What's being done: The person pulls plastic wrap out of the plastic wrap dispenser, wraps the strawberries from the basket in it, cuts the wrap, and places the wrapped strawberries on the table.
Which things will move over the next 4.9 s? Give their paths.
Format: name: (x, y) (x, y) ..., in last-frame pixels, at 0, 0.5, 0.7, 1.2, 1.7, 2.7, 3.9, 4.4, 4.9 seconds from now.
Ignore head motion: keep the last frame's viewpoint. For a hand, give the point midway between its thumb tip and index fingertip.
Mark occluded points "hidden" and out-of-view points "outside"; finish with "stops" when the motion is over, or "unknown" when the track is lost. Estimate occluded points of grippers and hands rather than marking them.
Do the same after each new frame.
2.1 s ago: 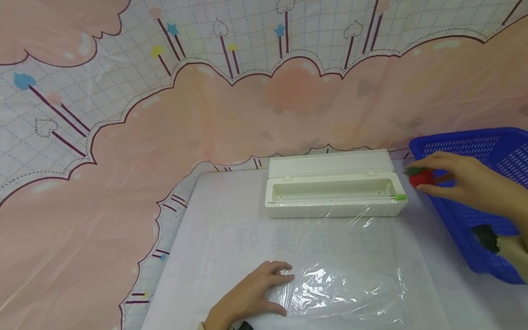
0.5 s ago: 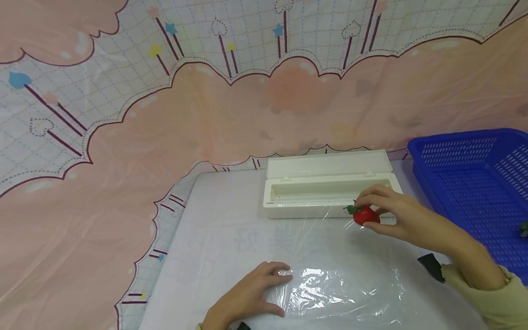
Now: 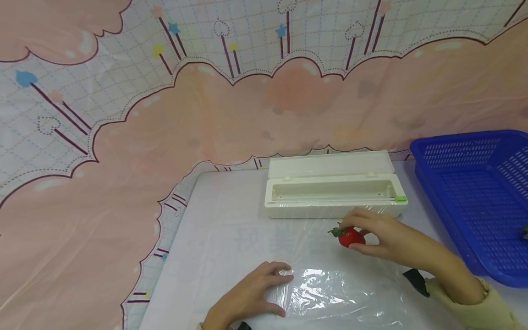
red strawberry: (351, 237) (340, 257) (336, 264) (332, 277) (331, 283) stops
left hand: (285, 294) (285, 294) (285, 295) (285, 294) (286, 294) (286, 294) (285, 298) (280, 306) (279, 309)
right hand: (340, 240) (328, 262) (323, 268) (319, 282) (317, 287) (326, 280) (367, 290) (377, 306) (384, 316)

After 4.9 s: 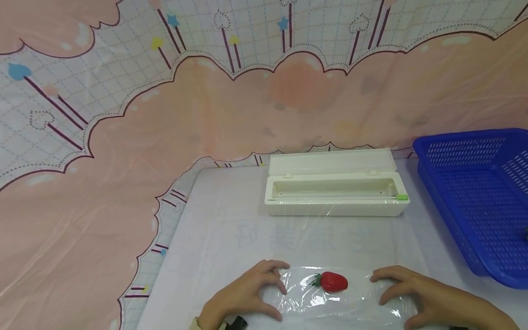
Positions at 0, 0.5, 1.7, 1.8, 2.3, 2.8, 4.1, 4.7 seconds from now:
red strawberry: (332, 281) (332, 281) (332, 281) (332, 281) (331, 274) (332, 270) (331, 264) (331, 263)
clear plastic wrap sheet: (337, 270) (337, 270) (335, 264) (336, 264) (333, 259) (334, 256) (332, 251) (333, 250)
left hand: (278, 307) (272, 312) (273, 297) (272, 294) (271, 280) (270, 267) (274, 252) (276, 253)
right hand: (384, 315) (388, 317) (389, 302) (386, 298) (387, 283) (388, 271) (376, 255) (373, 255)

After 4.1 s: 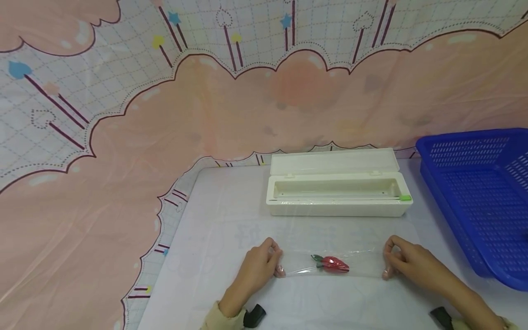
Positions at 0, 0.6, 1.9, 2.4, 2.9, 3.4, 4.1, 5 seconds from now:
left hand: (276, 252) (277, 253) (277, 252) (278, 253) (279, 256) (281, 257) (285, 265) (285, 261)
right hand: (378, 256) (375, 256) (371, 257) (368, 256) (369, 260) (368, 261) (368, 269) (367, 270)

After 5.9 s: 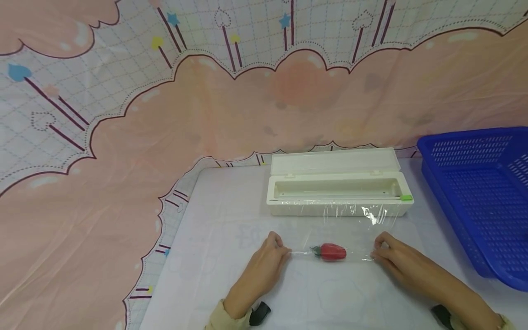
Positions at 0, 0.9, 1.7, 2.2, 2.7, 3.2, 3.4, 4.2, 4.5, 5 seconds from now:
red strawberry: (332, 251) (330, 241) stops
left hand: (284, 254) (283, 244) (281, 238) (281, 235) (283, 235) (284, 238) (283, 239) (276, 232) (293, 218) (325, 210)
right hand: (369, 260) (367, 245) (362, 242) (364, 243) (371, 243) stops

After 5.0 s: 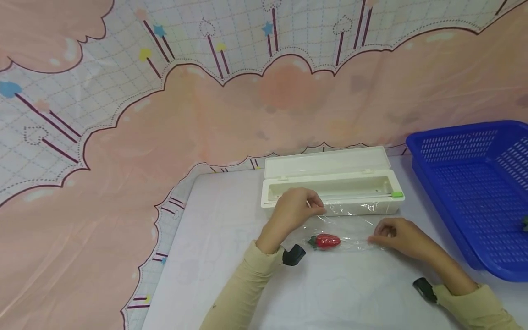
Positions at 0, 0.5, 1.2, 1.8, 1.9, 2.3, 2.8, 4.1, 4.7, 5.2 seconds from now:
clear plastic wrap sheet: (332, 231) (339, 231) (360, 225) (370, 226) (370, 225) (293, 236) (292, 236) (297, 234) stops
green dispenser slide cutter: (397, 194) (397, 194) (397, 194) (399, 194) (398, 194) hidden hidden (377, 198) stops
left hand: (318, 211) (342, 200) (384, 190) (397, 197) (395, 197) (389, 197) (380, 196) (374, 199) (372, 198) (370, 198)
right hand: (365, 239) (367, 224) (369, 221) stops

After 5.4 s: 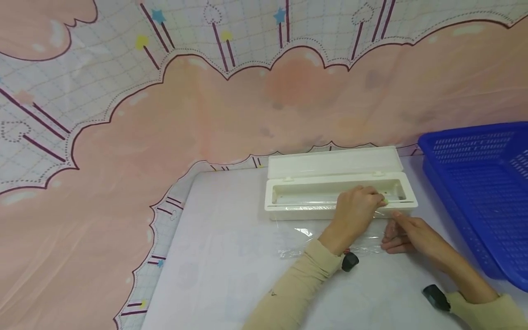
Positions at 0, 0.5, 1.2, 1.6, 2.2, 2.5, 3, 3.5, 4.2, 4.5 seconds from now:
clear plastic wrap sheet: (301, 237) (366, 238) (350, 237) (344, 237) (341, 236) stops
green dispenser slide cutter: (384, 201) (377, 202) (352, 203) (341, 203) (336, 203) (330, 203) (322, 203) (313, 203) (310, 203) (305, 202)
left hand: (379, 202) (371, 202) (347, 204) (336, 204) (331, 204) (325, 204) (318, 203) (308, 203) (303, 202) (299, 203)

